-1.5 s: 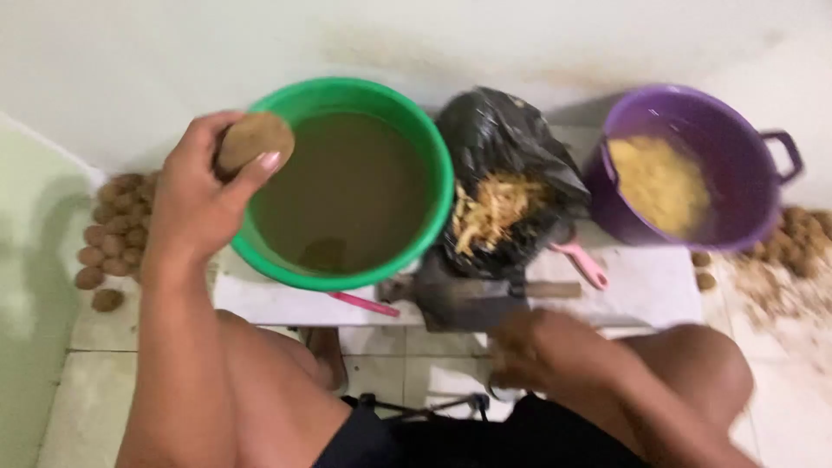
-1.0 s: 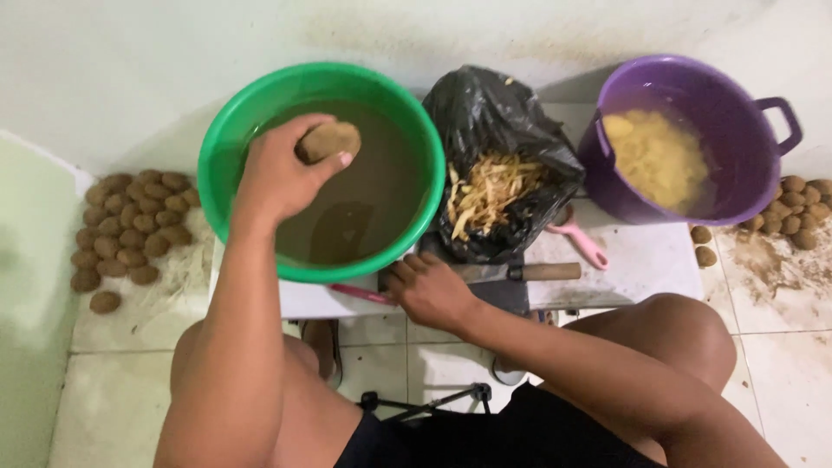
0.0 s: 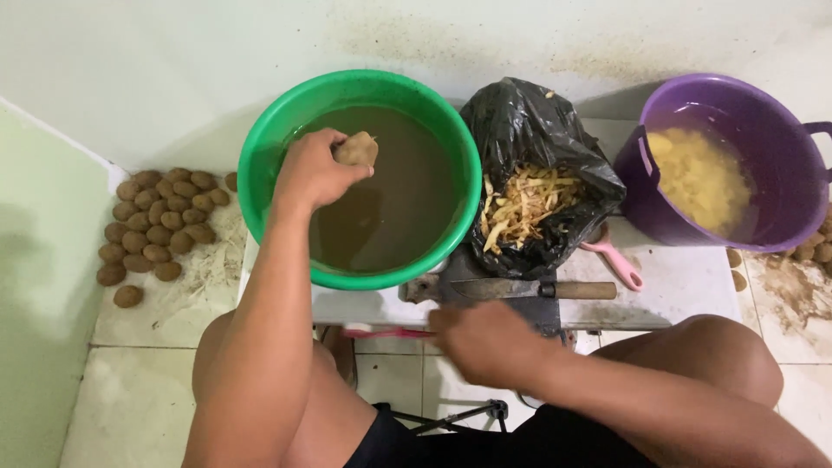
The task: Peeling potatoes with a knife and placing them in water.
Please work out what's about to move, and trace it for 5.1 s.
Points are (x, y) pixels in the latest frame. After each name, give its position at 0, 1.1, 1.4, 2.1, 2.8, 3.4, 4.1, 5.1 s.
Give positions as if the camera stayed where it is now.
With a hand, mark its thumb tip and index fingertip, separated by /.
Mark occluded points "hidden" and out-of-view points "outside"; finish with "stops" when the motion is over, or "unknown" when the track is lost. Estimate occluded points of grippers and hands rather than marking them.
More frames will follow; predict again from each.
brown potato: (356, 151) (417, 179) (423, 175) (424, 173) (422, 173) (403, 173) (416, 196) (428, 195)
pink-red toothbrush: (400, 334) (501, 211) (502, 215) (499, 217) (498, 216) (477, 193) (464, 197) (472, 206)
left hand: (371, 170)/(350, 151) (428, 201)/(401, 178) (439, 191)/(412, 181) (434, 192)/(407, 165) (437, 194)/(407, 163) (425, 192)/(391, 170) (430, 217)/(404, 190) (446, 208)/(434, 180)
right hand: (437, 343)/(448, 341) (551, 234)/(545, 227) (554, 234)/(547, 225) (550, 237)/(544, 232) (550, 239)/(546, 235) (513, 199)/(512, 192) (490, 207)/(492, 204) (502, 223)/(498, 214)

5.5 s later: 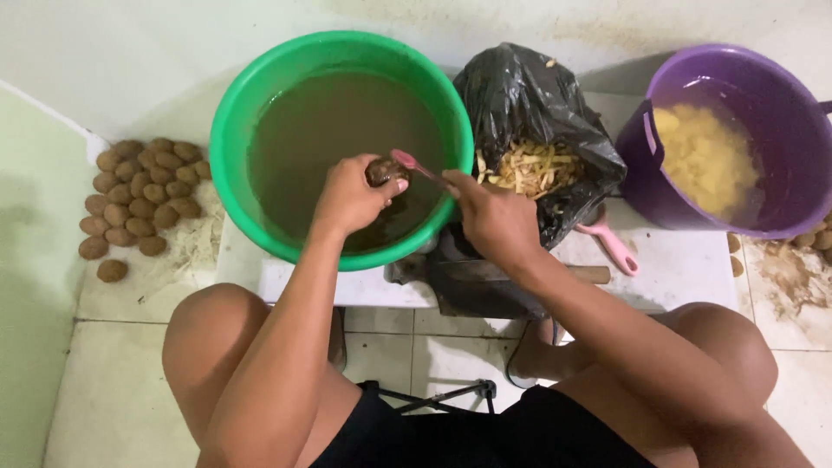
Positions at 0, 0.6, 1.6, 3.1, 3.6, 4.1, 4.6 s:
brown potato: (385, 173) (385, 174) (382, 176) (387, 185) (374, 186) (369, 179) (364, 180)
pink-red toothbrush: (433, 177) (430, 177) (423, 186) (414, 190) (420, 190) (431, 189) (417, 204)
left hand: (401, 187)/(387, 166) (403, 189)/(395, 183) (402, 187)/(387, 164) (406, 199)/(390, 185) (394, 201)/(377, 183) (395, 196)/(359, 175) (378, 188)/(355, 179)
right hand: (458, 194)/(448, 180) (456, 195)/(440, 180) (451, 205)/(435, 190) (446, 232)/(423, 202) (453, 223)/(431, 196) (453, 207)/(439, 198) (437, 216)/(428, 208)

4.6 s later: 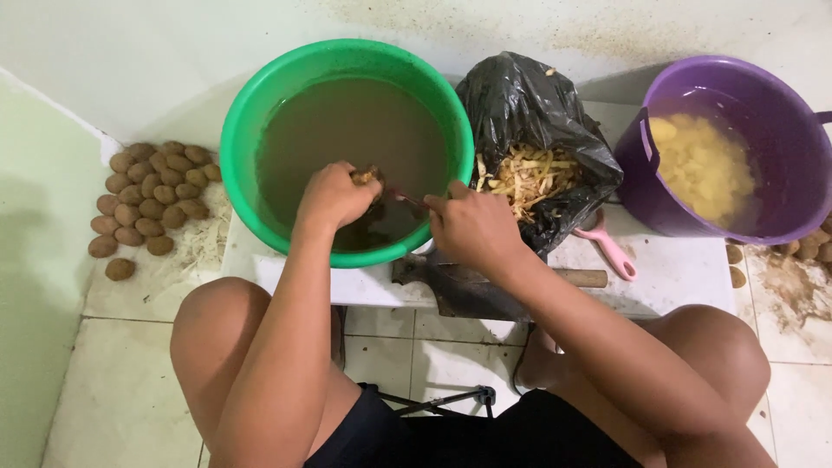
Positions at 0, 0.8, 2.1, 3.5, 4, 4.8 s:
brown potato: (365, 179) (376, 182) (393, 182) (392, 181) (394, 181) (385, 176)
pink-red toothbrush: (417, 203) (411, 184) (418, 194) (422, 191) stops
left hand: (379, 186)/(357, 178) (376, 172)/(378, 161) (412, 195)/(391, 165) (408, 197)/(385, 168) (405, 198)/(386, 169) (398, 194)/(382, 162)
right hand: (436, 215)/(428, 208) (443, 219)/(422, 191) (452, 240)/(429, 203) stops

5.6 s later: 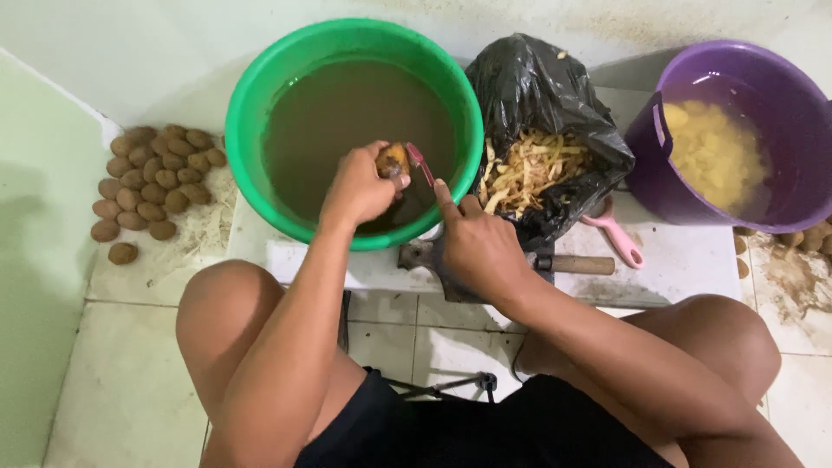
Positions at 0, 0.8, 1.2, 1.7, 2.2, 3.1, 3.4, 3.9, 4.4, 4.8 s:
brown potato: (393, 162) (405, 179) (385, 161) (381, 167) (368, 165) (377, 164) (381, 153) (378, 157) (392, 166) (397, 169)
pink-red toothbrush: (428, 174) (424, 170) (417, 176) (423, 191) (434, 186) (451, 180) (428, 160) (417, 178) (412, 170) (409, 178)
left hand: (406, 179)/(389, 149) (425, 201)/(408, 163) (399, 179)/(385, 150) (392, 187)/(379, 149) (377, 186)/(362, 150) (386, 186)/(370, 138) (397, 178)/(381, 128) (396, 180)/(376, 138) (414, 190)/(400, 157) (413, 200)/(405, 178)
right hand: (462, 232)/(439, 186) (454, 226)/(433, 177) (453, 232)/(429, 187) (452, 225)/(432, 198) (460, 197)/(444, 189) (475, 191)/(470, 187) (457, 187)/(444, 169) (445, 217)/(440, 209) (440, 207)/(426, 190) (441, 229)/(422, 191)

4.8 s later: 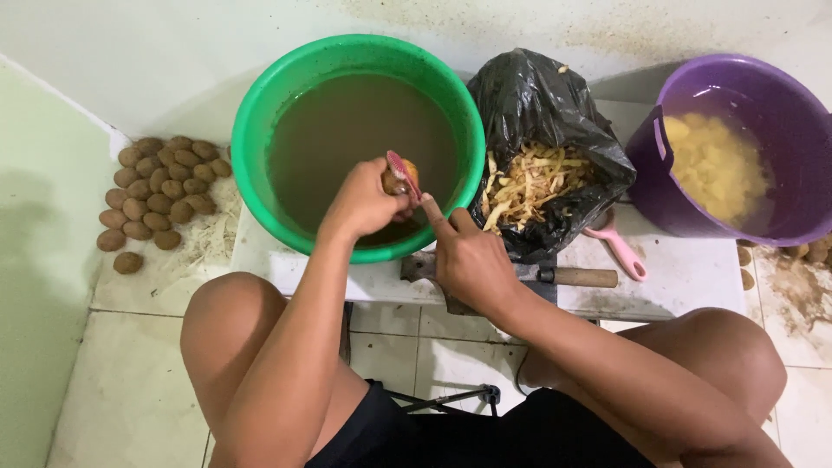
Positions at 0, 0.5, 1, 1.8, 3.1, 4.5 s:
brown potato: (400, 178) (381, 165) (390, 171) (394, 176) (395, 173) (408, 175)
pink-red toothbrush: (412, 187) (405, 190) (404, 191) (415, 187) (423, 179) (426, 166)
left hand: (416, 209)/(408, 187) (397, 188)/(387, 161) (399, 193)/(388, 163) (417, 199)/(400, 174) (416, 196)/(394, 155) (424, 201)/(409, 158)
right hand: (444, 239)/(425, 201) (443, 246)/(418, 210) (440, 248)/(417, 209) (446, 243)/(425, 201) (454, 228)/(433, 193) (458, 220)/(437, 179)

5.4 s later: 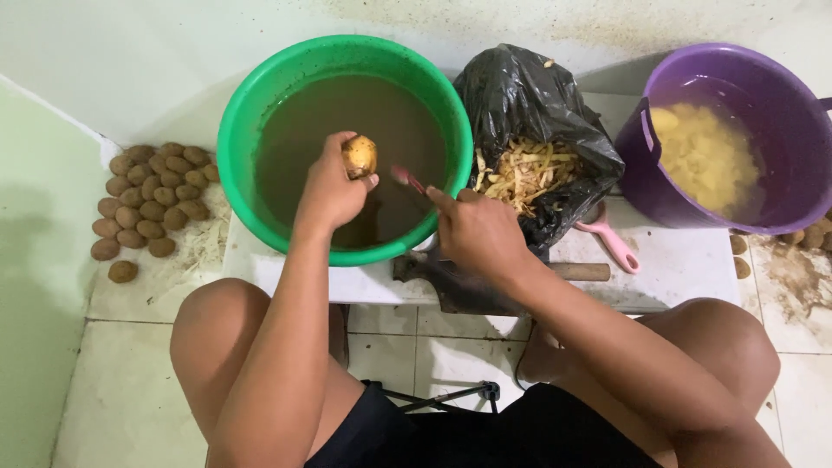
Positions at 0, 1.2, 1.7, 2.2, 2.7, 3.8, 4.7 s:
brown potato: (359, 157) (373, 157) (388, 170) (391, 174) (391, 175) (399, 182) (400, 177)
pink-red toothbrush: (420, 187) (402, 171) (411, 177) (410, 183) (405, 187) (418, 178) (421, 173)
left hand: (378, 177)/(353, 139) (379, 159)/(371, 127) (405, 201)/(389, 152) (414, 197)/(392, 153) (400, 194)/(393, 155) (424, 210)/(400, 159) (418, 205)/(397, 152)
right hand: (447, 215)/(431, 197) (440, 221)/(419, 182) (441, 227)/(423, 188) (438, 237)/(422, 200) (440, 242)/(420, 203) (449, 233)/(431, 191) (450, 226)/(434, 184)

